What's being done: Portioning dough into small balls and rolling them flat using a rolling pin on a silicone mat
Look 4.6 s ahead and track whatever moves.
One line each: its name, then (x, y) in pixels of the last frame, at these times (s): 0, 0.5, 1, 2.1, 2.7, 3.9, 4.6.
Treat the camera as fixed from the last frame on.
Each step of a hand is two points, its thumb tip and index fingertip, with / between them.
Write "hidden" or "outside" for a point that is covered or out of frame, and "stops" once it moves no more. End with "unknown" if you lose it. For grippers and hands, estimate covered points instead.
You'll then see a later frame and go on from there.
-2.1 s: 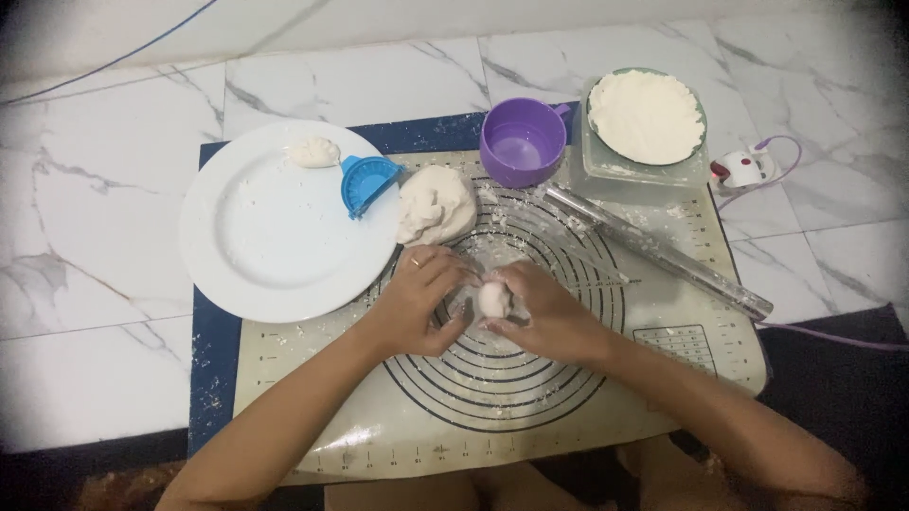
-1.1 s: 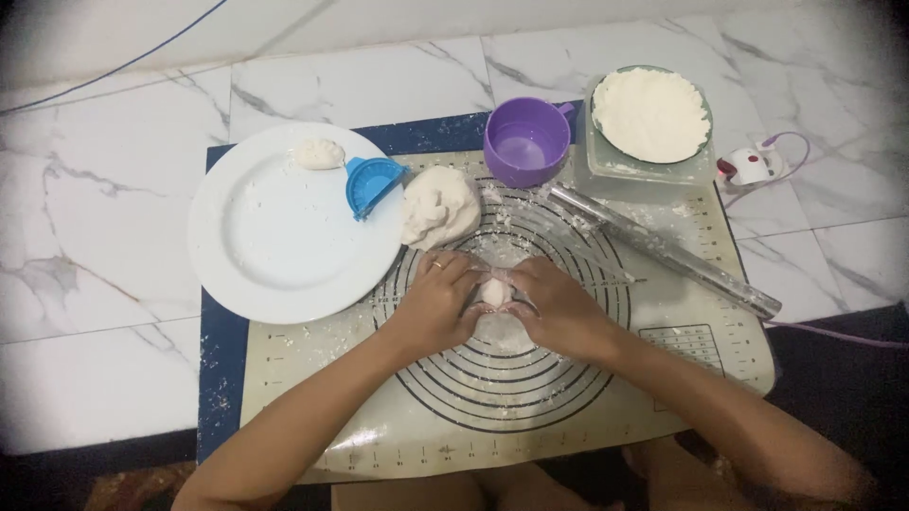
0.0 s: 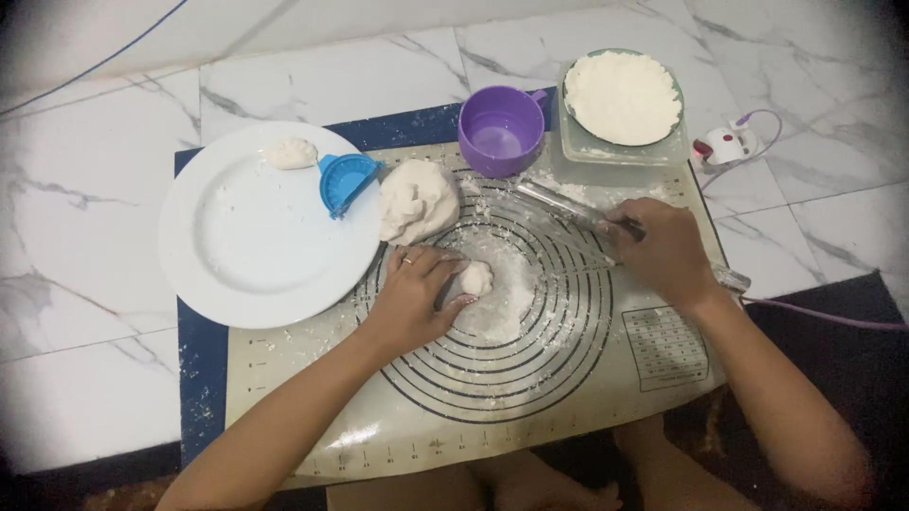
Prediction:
left hand: (469, 300)/(463, 268) (470, 301)/(463, 268) (469, 301)/(460, 267) (474, 299)/(463, 265) (474, 302)/(464, 262) (485, 298)/(455, 271) (416, 285)/(370, 281)
right hand: (608, 224)/(609, 218) (592, 213)/(593, 217) (481, 295)/(482, 293) (509, 282)/(490, 267) (496, 289)/(488, 264) (477, 268)/(473, 218) (427, 245)/(440, 190)

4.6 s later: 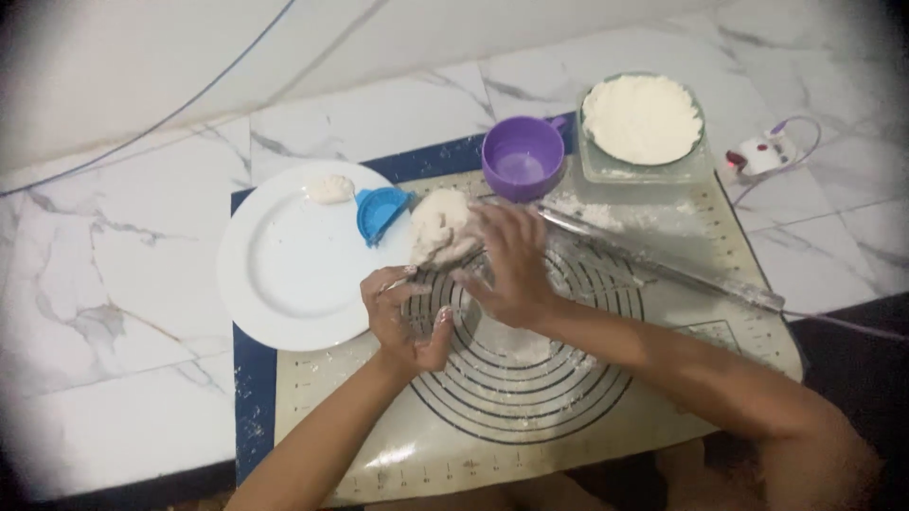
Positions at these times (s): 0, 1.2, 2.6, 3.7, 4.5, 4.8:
steel rolling pin: (659, 257) (574, 274) (499, 201) (520, 209) (531, 217) (526, 209)
clear plastic scraper strip: (587, 253) hidden (555, 243) (504, 278) (547, 223) (494, 296)
left hand: (442, 309)/(398, 308) (509, 326)/(490, 294) (475, 291)/(468, 274) (482, 303)/(485, 285) (486, 312)/(496, 279) (478, 311)/(488, 277)
right hand: (453, 270)/(463, 217) (576, 263)/(580, 278) (582, 262)/(577, 242) (538, 289)/(528, 297) (566, 245)/(560, 236) (535, 294)/(528, 287)

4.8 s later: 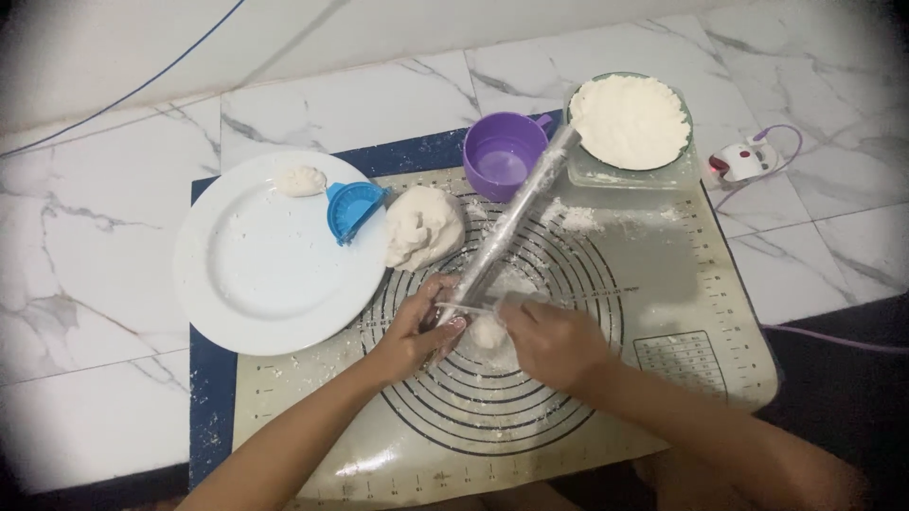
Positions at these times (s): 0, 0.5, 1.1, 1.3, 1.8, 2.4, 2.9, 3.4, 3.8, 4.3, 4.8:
steel rolling pin: (513, 220) (518, 228) (530, 234) (525, 222) (520, 224) (531, 222) (532, 223) (530, 238) (512, 225) (512, 213) (532, 229)
clear plastic scraper strip: (476, 309) (535, 254) (545, 251) (484, 324) (491, 308) (491, 313) (492, 310) (522, 279) (476, 307) (473, 301) (474, 297)
left hand: (459, 325)/(471, 290) (476, 334)/(472, 300) (478, 338)/(464, 312) (475, 330)/(458, 299) (468, 330)/(454, 302) (473, 327)/(460, 299) (475, 323)/(461, 297) (470, 323)/(458, 296) (464, 314)/(446, 284) (463, 312)/(444, 288) (463, 307)/(453, 283)
right hand: (519, 310)/(512, 301) (560, 280)/(551, 274) (568, 274)/(558, 273) (511, 329)/(516, 338) (518, 320)/(520, 325) (521, 325)/(521, 321) (521, 320)/(518, 318) (553, 304)/(550, 302) (529, 322)/(504, 299) (485, 312)/(497, 297) (483, 310)/(501, 285)

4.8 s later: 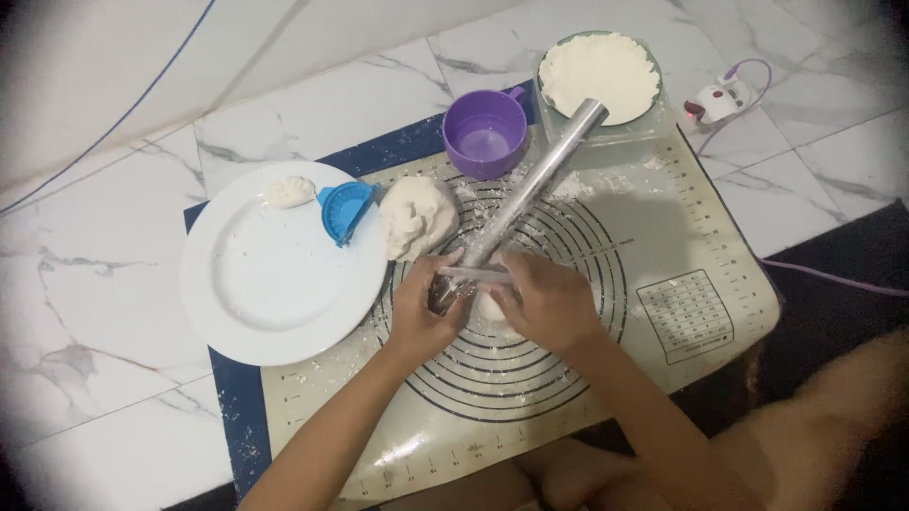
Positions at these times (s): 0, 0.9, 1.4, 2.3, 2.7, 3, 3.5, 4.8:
steel rolling pin: (524, 200) (515, 199) (520, 200) (518, 199) (513, 199) (510, 195) (505, 196) (523, 200)
clear plastic scraper strip: (480, 275) (491, 260) (510, 246) (529, 229) (522, 228) (475, 281) (474, 279) (526, 235)
right hand: (490, 286)/(503, 259) (524, 272)/(522, 267) (528, 267)/(531, 272) (547, 242)/(544, 242) (535, 247)/(531, 250) (497, 284)/(492, 278) (499, 282)/(495, 278) (542, 252)/(538, 244)

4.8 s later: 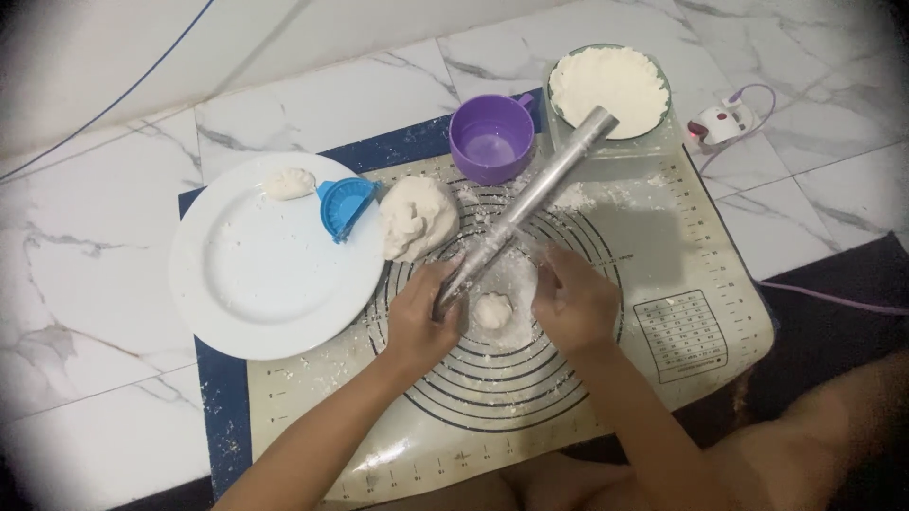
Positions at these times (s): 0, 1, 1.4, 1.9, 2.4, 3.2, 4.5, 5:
steel rolling pin: (525, 206) (512, 213) (525, 214) (519, 205) (524, 207) (536, 211) (491, 163) (490, 175)
clear plastic scraper strip: (525, 241) (482, 277) (525, 247) (536, 235) (499, 269) (535, 241) (498, 217) (498, 217)
left hand: (462, 288)/(458, 272) (457, 301)/(456, 261) (450, 298)/(459, 262) (460, 288)/(460, 268) (450, 290)/(452, 262) (452, 292)/(456, 269) (428, 274)/(438, 276) (450, 274)/(438, 265)
right hand: (541, 260)/(537, 251) (520, 288)/(501, 274) (540, 266)/(540, 252) (555, 255)/(550, 254) (522, 279)/(522, 276) (548, 259)/(543, 252) (517, 227)/(498, 204) (519, 223)/(507, 216)

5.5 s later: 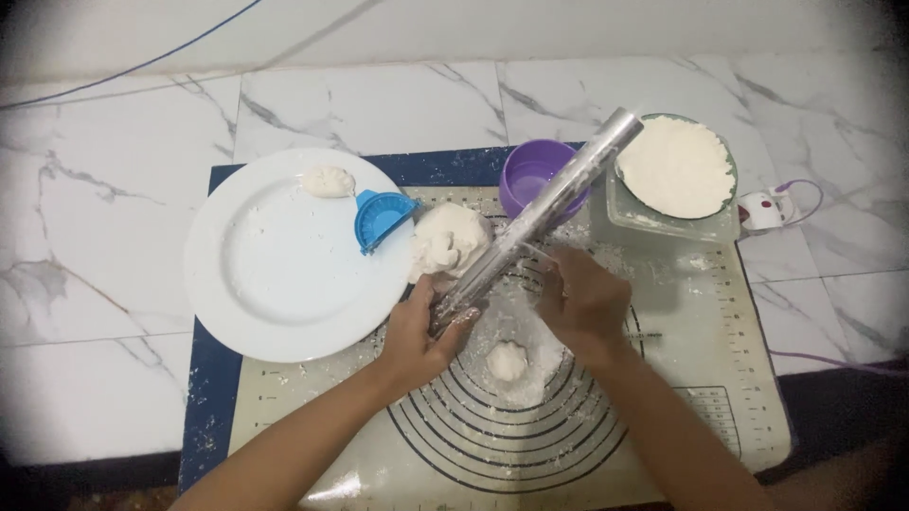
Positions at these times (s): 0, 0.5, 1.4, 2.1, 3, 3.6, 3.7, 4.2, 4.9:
steel rolling pin: (534, 217) (537, 223) (537, 223) (539, 224) (547, 226) (576, 268) (578, 263) (608, 254) (624, 257)
clear plastic scraper strip: (540, 254) (535, 263) (525, 261) (484, 294) (507, 289) hidden hidden hidden hidden
left hand: (474, 315)/(455, 299) (469, 315)/(451, 301) (464, 321)/(449, 304) (462, 312)/(449, 297) (464, 304)/(450, 288) (469, 332)/(476, 321) (477, 334)/(470, 314) (503, 402)/(500, 369) (513, 397)/(501, 334)
right hand: (551, 264)/(548, 258) (551, 268)/(539, 267) (552, 270)/(536, 266) (507, 305)/(497, 299) (503, 285)/(526, 287) (535, 275)/(521, 270) (534, 291)/(522, 273) (558, 279)/(545, 265) (562, 282)/(548, 266)

